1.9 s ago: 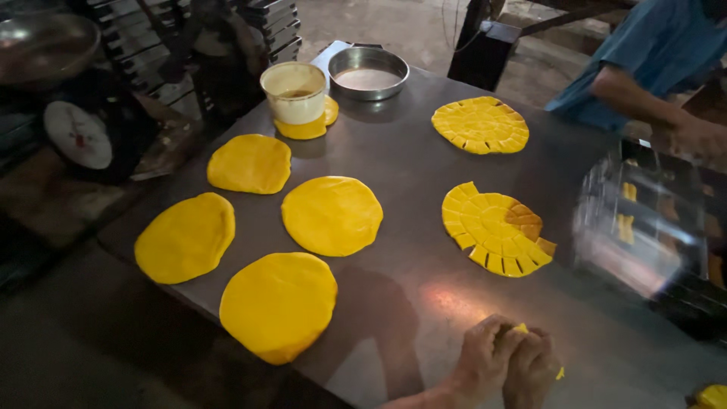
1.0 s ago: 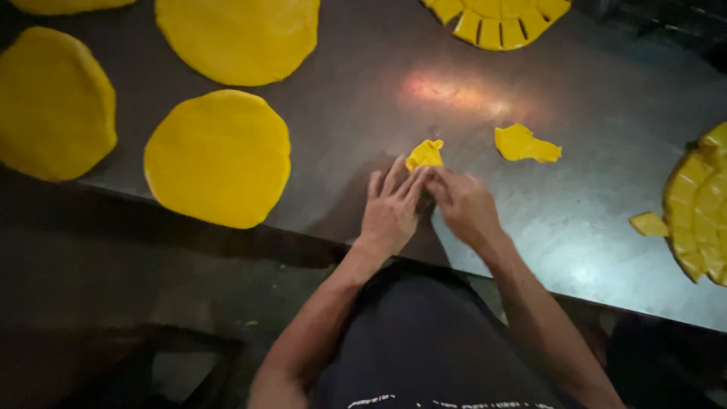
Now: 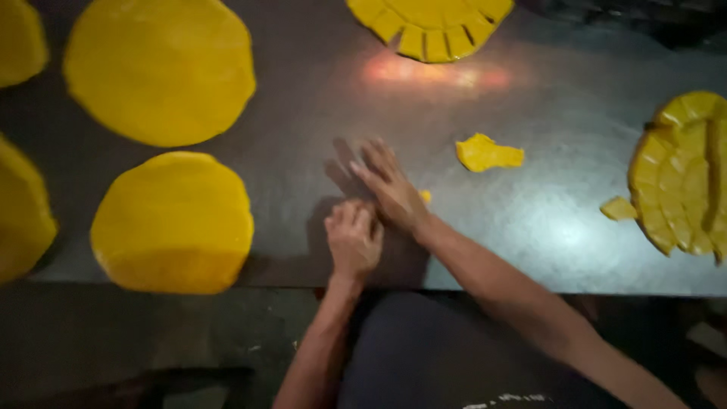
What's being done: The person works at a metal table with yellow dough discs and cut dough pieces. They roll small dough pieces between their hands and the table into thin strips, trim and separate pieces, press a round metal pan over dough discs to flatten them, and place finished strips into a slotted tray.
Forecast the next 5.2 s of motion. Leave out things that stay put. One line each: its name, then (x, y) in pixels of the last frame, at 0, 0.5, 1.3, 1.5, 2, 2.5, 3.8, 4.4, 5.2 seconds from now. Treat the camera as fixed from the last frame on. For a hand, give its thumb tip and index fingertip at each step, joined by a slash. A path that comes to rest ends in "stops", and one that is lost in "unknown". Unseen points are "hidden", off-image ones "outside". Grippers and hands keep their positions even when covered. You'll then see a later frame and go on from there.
small yellow dough piece: (416, 198) (430, 180) (400, 186) stops
small yellow dough piece: (487, 153) (487, 153) (485, 158) (487, 163) (486, 196) (444, 216) (505, 248) (463, 192) (487, 217)
left hand: (379, 222)/(373, 208) (373, 205)/(367, 199) (446, 159)/(445, 145) (453, 161)/(447, 154) (465, 193)/(457, 149) (436, 179)/(428, 196) (489, 192)/(487, 194) (440, 222)/(454, 187) (442, 218)/(439, 210)
right hand: (373, 189)/(356, 165) (364, 181)/(358, 143) (487, 170)/(496, 166) (483, 169)/(486, 168) (475, 189)/(469, 181) (444, 208)/(444, 198) (540, 210)/(525, 220) (463, 209)/(464, 186) (456, 177)/(453, 156)

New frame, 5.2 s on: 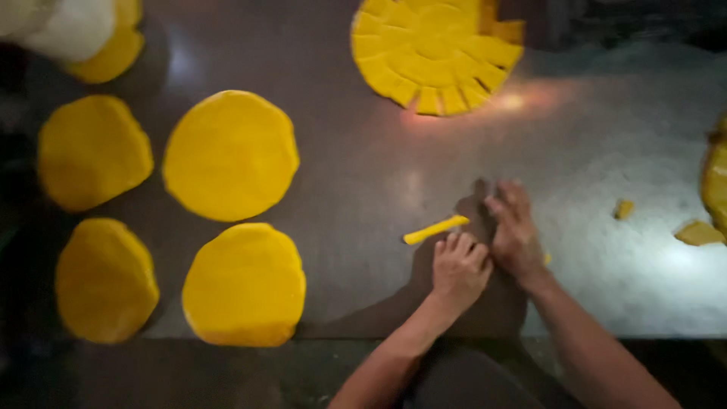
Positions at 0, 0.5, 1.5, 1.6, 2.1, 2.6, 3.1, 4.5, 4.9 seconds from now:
small yellow dough piece: (435, 229) (435, 229) (454, 226) (531, 141) outside hidden hidden hidden hidden
small yellow dough piece: (534, 258) (520, 241) (454, 233) (538, 142) outside hidden hidden hidden hidden
plain yellow dough disc: (244, 285) (244, 285) (244, 285) (244, 285) (244, 285) (244, 285) (266, 283) hidden outside
left hand: (490, 260)/(484, 253) (499, 255)/(494, 241) (432, 258)/(414, 226) (435, 263)/(416, 234) (436, 259)/(420, 233) (271, 287)/(244, 276) (240, 295)/(204, 282) unknown
right hand: (499, 217)/(491, 198) (505, 207)/(502, 184) (460, 221)/(449, 207) (537, 146)/(530, 133) outside (438, 135)/(432, 120) (238, 254)/(219, 228) outside (288, 108)/(300, 66)

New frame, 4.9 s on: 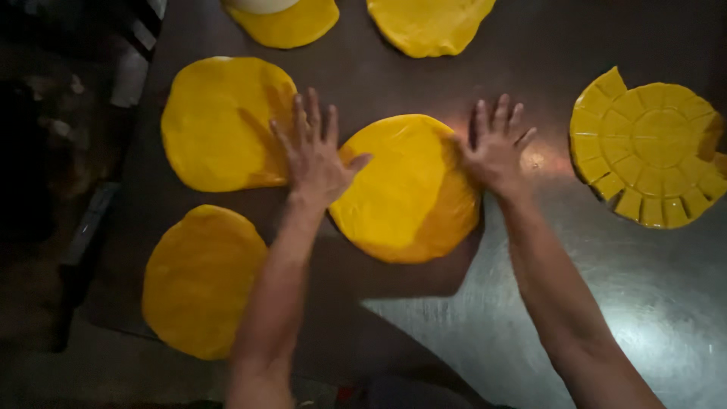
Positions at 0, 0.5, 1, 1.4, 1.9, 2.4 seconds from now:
plain yellow dough disc: (404, 187) (408, 201) (447, 149) (405, 145) stops
left hand: (367, 153)/(332, 106) (393, 180)/(397, 161) (340, 117)/(353, 77) (368, 176)/(348, 140) (542, 137)/(524, 94) (588, 100)/(590, 47)
right hand: (453, 139)/(484, 101) (455, 179)/(452, 164) (584, 74)/(579, 49) (526, 212)/(538, 188) (671, 153)/(714, 128) (646, 110)/(683, 84)

